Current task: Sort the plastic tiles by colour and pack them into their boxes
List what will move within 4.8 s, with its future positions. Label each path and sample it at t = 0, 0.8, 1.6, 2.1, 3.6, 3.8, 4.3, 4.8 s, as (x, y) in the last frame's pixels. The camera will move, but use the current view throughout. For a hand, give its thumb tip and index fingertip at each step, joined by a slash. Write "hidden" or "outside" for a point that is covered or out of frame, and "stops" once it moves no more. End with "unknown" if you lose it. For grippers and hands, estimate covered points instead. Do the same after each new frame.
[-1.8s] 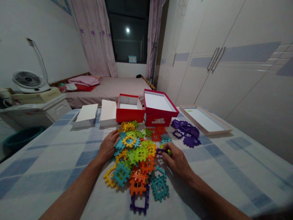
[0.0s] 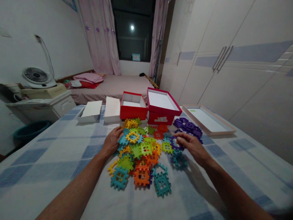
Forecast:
teal plastic tile: (168, 139) (168, 139) (179, 138) (177, 151) (225, 148) stops
lime green window tile: (167, 147) (167, 147) (171, 142) hidden (176, 151) stops
teal cut-out tiles: (179, 160) (179, 160) (179, 160) (179, 160) (232, 155) stops
right hand: (177, 138)/(173, 137) (172, 153)/(170, 150) (178, 135)/(179, 137) (178, 147)/(180, 153) (227, 144)/(232, 143) (201, 147)/(199, 143) (158, 144)/(155, 139) (147, 140)/(144, 139)

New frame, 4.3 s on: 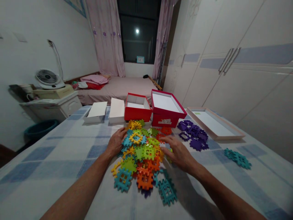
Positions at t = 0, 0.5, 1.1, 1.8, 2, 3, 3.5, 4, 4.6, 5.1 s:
yellow open-frame tile: (136, 138) (136, 138) (149, 140) hidden hidden hidden hidden hidden hidden hidden
bunch of teal tiles: (128, 140) (128, 140) (134, 140) (132, 143) (132, 143) (128, 139) (126, 147) (155, 132) (235, 152) (230, 151)
left hand: (127, 135)/(130, 132) (127, 134)/(129, 130) (130, 135)/(131, 129) (127, 133)/(129, 130) (126, 133)/(129, 128) (123, 128)/(127, 125) (118, 125)/(125, 126) (116, 125)/(123, 126) (120, 126)/(123, 127) (117, 125)/(123, 127)
right hand: (162, 147)/(159, 142) (150, 142)/(148, 141) (153, 146)/(149, 130) (135, 151)/(133, 138) (136, 152)/(134, 138) (133, 134)/(130, 131) (127, 146)/(128, 145) (158, 132)/(156, 122) (238, 147)/(236, 144) (198, 143)/(194, 140)

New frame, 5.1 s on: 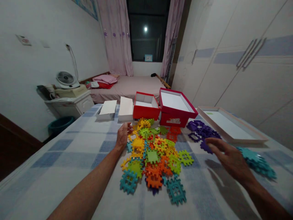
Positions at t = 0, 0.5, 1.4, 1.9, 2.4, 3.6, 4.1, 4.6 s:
teal window tile: (129, 182) (129, 182) (129, 182) (126, 179) (142, 152) (181, 192) (292, 158) (259, 163)
teal window tile: (176, 190) (176, 190) (176, 190) (176, 190) (176, 190) (177, 199) (286, 162) (271, 169)
right hand: (210, 145)/(207, 142) (147, 156)/(143, 146) (142, 156)/(142, 156) (134, 176)/(127, 177) (151, 149)/(146, 145) (184, 200)/(181, 191) (279, 154)/(283, 151) unknown

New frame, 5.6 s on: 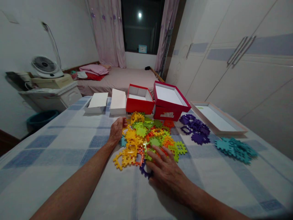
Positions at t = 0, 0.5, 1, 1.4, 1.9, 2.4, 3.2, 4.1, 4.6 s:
lime green window tile: (180, 148) (180, 148) (180, 148) (180, 148) (180, 148) (180, 148) (180, 148) (180, 146) (167, 134)
purple plastic tile: (146, 170) (142, 169) (167, 140) (196, 125) hidden hidden hidden hidden hidden
right hand: (151, 176)/(147, 166) (146, 173)/(143, 170) (176, 135)/(171, 137) (192, 122)/(194, 117) (132, 159)/(127, 148) (152, 142)/(150, 140) (159, 148)/(156, 144) (179, 150)/(178, 143) (169, 133)/(169, 135)

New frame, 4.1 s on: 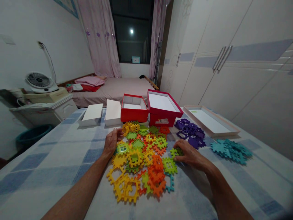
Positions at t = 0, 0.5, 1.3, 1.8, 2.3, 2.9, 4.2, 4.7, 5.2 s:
lime green window tile: (176, 153) (162, 142) (166, 138) (174, 144) (173, 165) (217, 165) stops
bunch of lime green tiles: hidden hidden hidden hidden hidden (155, 131) (154, 130) (153, 127) (145, 129)
right hand: (176, 157)/(174, 150) (164, 140)/(165, 142) (166, 136)/(166, 139) (173, 144)/(170, 132) (172, 168)/(172, 164) (216, 159)/(218, 151) (156, 129)/(154, 128) (154, 126)/(154, 130) (148, 126)/(149, 131)

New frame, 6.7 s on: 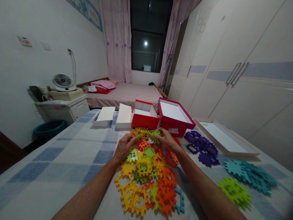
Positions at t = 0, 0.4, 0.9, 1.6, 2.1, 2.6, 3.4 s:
bunch of lime green tiles: (155, 136) (147, 139) (210, 172) (214, 180) stops
bunch of yellow tiles: (141, 132) (141, 132) (141, 132) (141, 132) (140, 135) (138, 136) (137, 143)
left hand: (135, 138)/(136, 141) (141, 143)/(141, 141) (131, 135)/(133, 133) (135, 138)/(135, 133) (133, 136)/(135, 133) (131, 135)/(133, 133) (130, 133)/(133, 136)
right hand: (155, 135)/(156, 132) (146, 136)/(144, 138) (207, 167)/(200, 160) (158, 142)/(155, 140) (147, 141)/(146, 135) (145, 142)/(145, 137) (204, 136)/(203, 134)

